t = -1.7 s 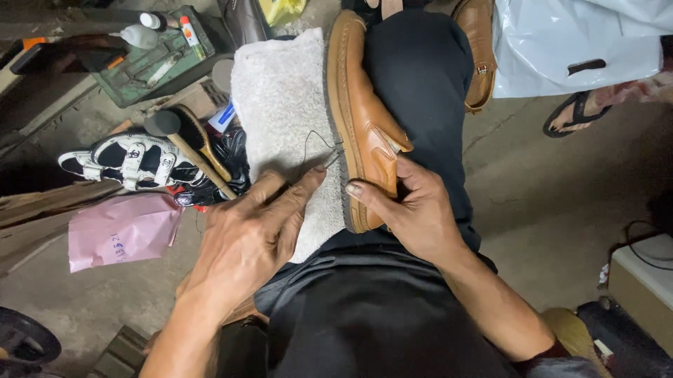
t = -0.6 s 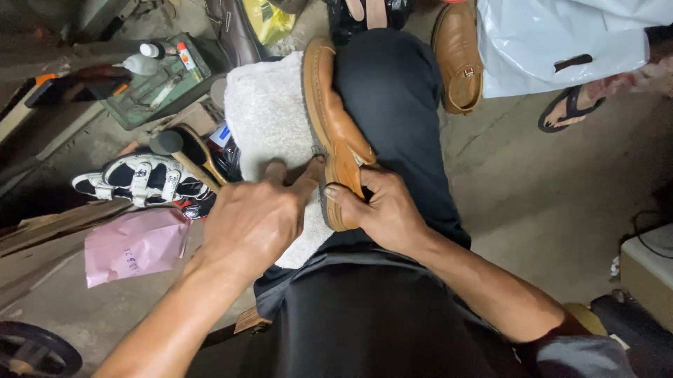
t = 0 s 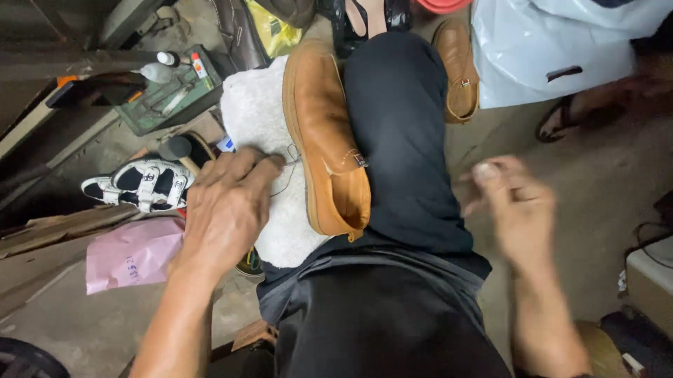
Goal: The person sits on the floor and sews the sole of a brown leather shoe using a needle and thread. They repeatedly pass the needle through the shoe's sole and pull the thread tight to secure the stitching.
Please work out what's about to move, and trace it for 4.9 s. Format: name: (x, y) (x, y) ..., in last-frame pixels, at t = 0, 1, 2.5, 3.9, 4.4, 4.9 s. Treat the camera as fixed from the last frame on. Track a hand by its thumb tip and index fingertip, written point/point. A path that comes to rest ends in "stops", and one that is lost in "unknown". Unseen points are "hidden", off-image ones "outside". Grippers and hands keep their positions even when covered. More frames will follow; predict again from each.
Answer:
tan leather slip-on shoe: (326, 142) (326, 142) (354, 142) (357, 138) (380, 133) (370, 131)
sewing awl needle: (288, 163) (294, 159) (244, 206) (303, 221) (338, 242) (277, 212)
dark sewing thread: (290, 153) (291, 150) (299, 173) (294, 180) (299, 178) (324, 172)
left hand: (270, 173)/(281, 171) (281, 170)/(287, 168) (278, 216)/(233, 228) (304, 204)/(291, 222) (334, 220)/(325, 217) (286, 187)/(283, 192)
right hand: (469, 170)/(465, 188) (417, 249)/(406, 248) (397, 189)/(384, 199) (361, 190)/(361, 160) (385, 188)/(387, 148) (376, 192)/(376, 186)

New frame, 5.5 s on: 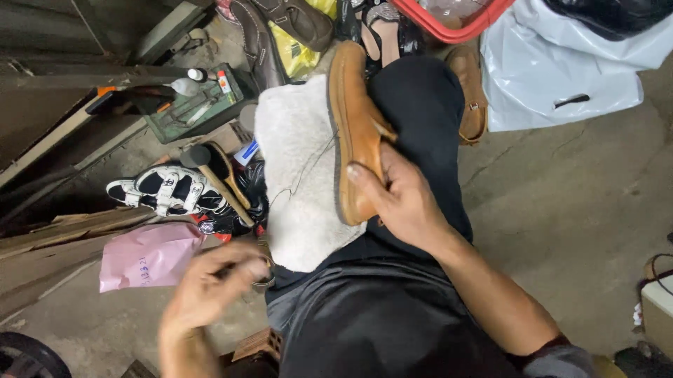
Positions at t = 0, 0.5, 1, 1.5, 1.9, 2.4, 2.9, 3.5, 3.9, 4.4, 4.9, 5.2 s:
tan leather slip-on shoe: (356, 134) (357, 149) (360, 144) (357, 141) (357, 141) (356, 144) (354, 139) (359, 135) (357, 134) (346, 138) (349, 133) (329, 144)
sewing awl needle: (258, 279) (226, 274) (202, 270) (184, 266) (313, 194) (324, 207) (281, 200) (326, 171) (326, 172) (329, 169) (334, 158) (290, 170)
dark sewing thread: (302, 171) (301, 180) (310, 177) (298, 190) (310, 161) (331, 165) (307, 158) (317, 162) (319, 162) (326, 166) (307, 169) (295, 171)
left hand: (251, 271)/(259, 264) (123, 282)/(127, 301) (134, 286)/(140, 300) (201, 270)/(180, 260) (330, 177)/(333, 176) (324, 192)/(337, 171) (287, 218)/(280, 188) (300, 203)/(320, 173) (298, 214)/(321, 175) (282, 199)/(332, 171) (317, 177)/(334, 171) (279, 177)/(287, 178)
right hand: (358, 170)/(361, 164) (516, 209)/(522, 222) (387, 181)/(383, 157) (394, 195)/(416, 206) (404, 186)/(393, 169) (393, 209)/(372, 198) (340, 193)/(366, 179) (350, 192)/(352, 179) (349, 192)/(350, 181) (341, 186)/(346, 187) (339, 177)/(361, 197) (470, 163)/(467, 170)

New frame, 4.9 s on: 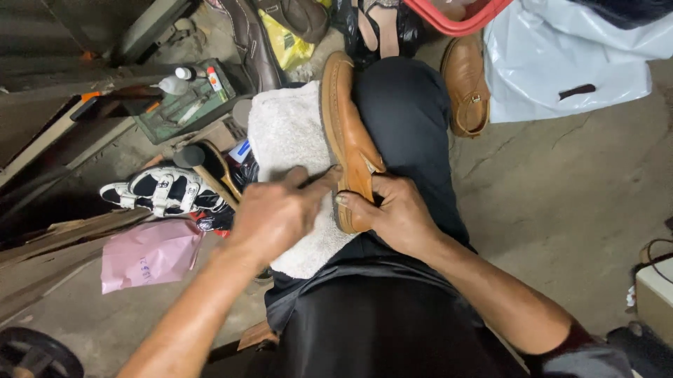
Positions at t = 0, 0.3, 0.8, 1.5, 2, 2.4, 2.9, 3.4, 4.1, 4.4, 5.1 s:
tan leather slip-on shoe: (349, 144) (329, 156) (329, 156) (348, 156) (348, 159) (359, 162) (355, 160) (356, 162) (362, 171) (359, 171) (355, 167)
sewing awl needle: (334, 171) (289, 187) (296, 188) (325, 176) (251, 202) (275, 201) (316, 196) (313, 282) (333, 208) (329, 211) (320, 216)
dark sewing thread: (307, 184) (294, 188) (342, 193) (327, 180) (296, 189) (314, 187) (317, 177) (299, 208) (344, 207) (299, 191) (298, 176)
left hand: (317, 193)/(335, 184) (277, 196)/(286, 195) (289, 193)/(298, 193) (322, 181)/(315, 191) (286, 213)/(240, 219) (302, 211)/(274, 220) (326, 211)/(324, 199) (306, 262)/(300, 285) (329, 217)/(330, 208) (159, 299)/(168, 300) (207, 221)/(194, 207)
right hand: (340, 193)/(363, 212) (477, 181)/(474, 187) (432, 270)/(420, 267) (366, 186)/(368, 196) (372, 194)/(366, 181) (442, 233)/(424, 232) (354, 237)/(373, 190) (352, 219)/(371, 194) (463, 262)/(488, 267) (397, 221)/(389, 196) (377, 200)/(389, 214)

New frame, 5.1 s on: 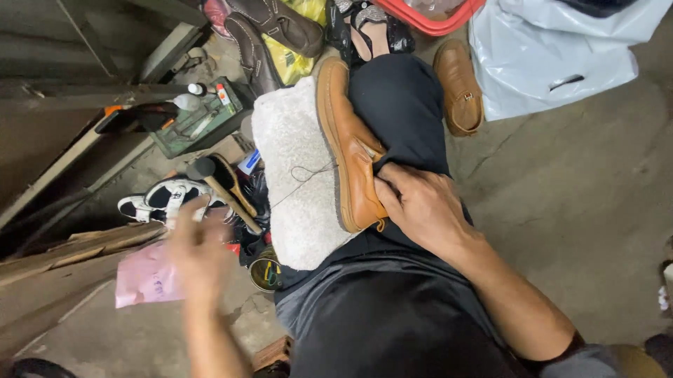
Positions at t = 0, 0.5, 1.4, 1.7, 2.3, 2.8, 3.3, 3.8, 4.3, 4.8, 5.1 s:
tan leather slip-on shoe: (349, 147) (352, 149) (352, 149) (352, 149) (335, 117) (341, 115) (337, 113) (333, 106) (338, 106) (317, 134) (317, 134)
sewing awl needle: (320, 194) (314, 199) (317, 211) (300, 211) (304, 170) (315, 158) (316, 160) (327, 157) (328, 147) (272, 175) (285, 170)
dark sewing thread: (301, 175) (328, 172) (336, 186) (334, 171) (310, 154) (314, 143) (314, 144) (315, 152) (315, 161) (316, 169) (376, 191)
left hand: (216, 220)/(203, 205) (317, 190)/(327, 181) (323, 200)/(337, 186) (317, 202)/(314, 178) (295, 200)/(306, 181) (293, 192)/(306, 164) (294, 194)/(309, 166) (290, 193)/(328, 163) (316, 168)/(328, 161) (265, 175)/(274, 174) (281, 174)/(286, 179)
right hand: (373, 178)/(386, 193) (445, 215)/(444, 223) (450, 242)/(454, 266) (420, 225)/(416, 213) (340, 179)/(341, 161) (342, 176)/(343, 165) (341, 182)/(344, 173) (341, 177)/(342, 171) (340, 174)/(348, 174) (394, 179)/(390, 170) (403, 207)/(394, 200)

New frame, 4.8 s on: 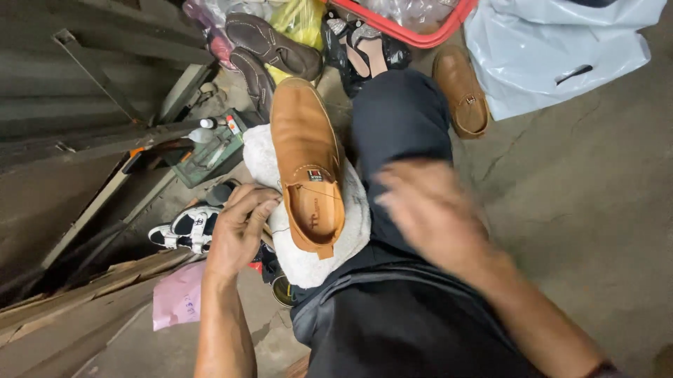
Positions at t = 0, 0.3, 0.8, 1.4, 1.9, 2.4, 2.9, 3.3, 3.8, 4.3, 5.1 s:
tan leather slip-on shoe: (308, 163) (308, 163) (336, 161) (341, 153) (345, 162) (345, 162) (342, 158) stops
sewing awl needle: (280, 200) (291, 194) (319, 183) (276, 198) (297, 215) (326, 194) (316, 207) (330, 207) (332, 208) (277, 247) (262, 250)
dark sewing thread: (319, 192) (376, 210) (342, 199) (310, 189) (330, 193) (330, 183) (323, 199) (321, 200) stops
left hand: (273, 200)/(282, 198) (287, 199)/(293, 202) (308, 193)/(317, 194) (298, 210)/(262, 218) (313, 218)/(291, 233) (334, 201)/(326, 186) (319, 223)/(318, 213) (337, 201)/(339, 202) (344, 205)/(335, 202) (321, 246)/(327, 243) (302, 228)/(289, 230)
right hand: (394, 197)/(390, 188) (404, 224)/(394, 218) (365, 183)/(346, 172) (368, 184)/(356, 170) (494, 206)/(487, 217) (381, 226)/(388, 186) (359, 227)/(367, 185) (353, 226)/(360, 190) (352, 225)/(359, 191) (353, 226)/(361, 189) (347, 225)/(361, 185)

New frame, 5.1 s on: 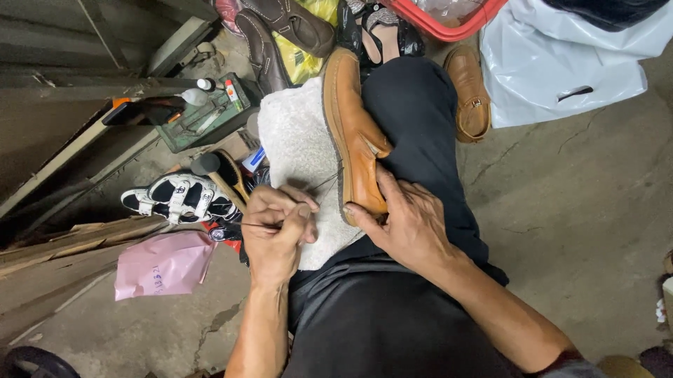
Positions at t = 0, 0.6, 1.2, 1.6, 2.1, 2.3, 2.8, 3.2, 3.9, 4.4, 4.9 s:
tan leather slip-on shoe: (355, 138) (355, 138) (386, 136) (393, 135) (363, 138) (363, 138) (363, 138) (363, 138) (363, 138) (363, 135) (346, 114)
sewing awl needle: (261, 225) (295, 257) (285, 231) (279, 213) hidden hidden hidden (321, 199) (319, 215) (332, 189) (323, 170)
dark sewing thread: (325, 183) (310, 196) (344, 175) (355, 176) (310, 180) (317, 197) (312, 191) (404, 194) (340, 175) (311, 162) (308, 158)
left hand: (305, 206)/(292, 206) (321, 239)/(314, 231) (317, 197)/(320, 198) (337, 197)/(346, 197) (148, 281)/(164, 287) (114, 322)/(138, 325) (223, 216)/(209, 204) (334, 186)/(342, 178) (332, 194)/(330, 177) (313, 222)/(323, 193) (297, 208)/(313, 176)
right hand: (351, 208)/(370, 170) (351, 199)/(371, 171) (391, 169)/(392, 188) (394, 169)/(396, 186) (397, 178)/(398, 172) (417, 183)/(437, 201) (430, 196)/(427, 174) (429, 211)/(437, 214) (438, 224)/(436, 231) (350, 205)/(356, 193) (351, 188)/(358, 181)

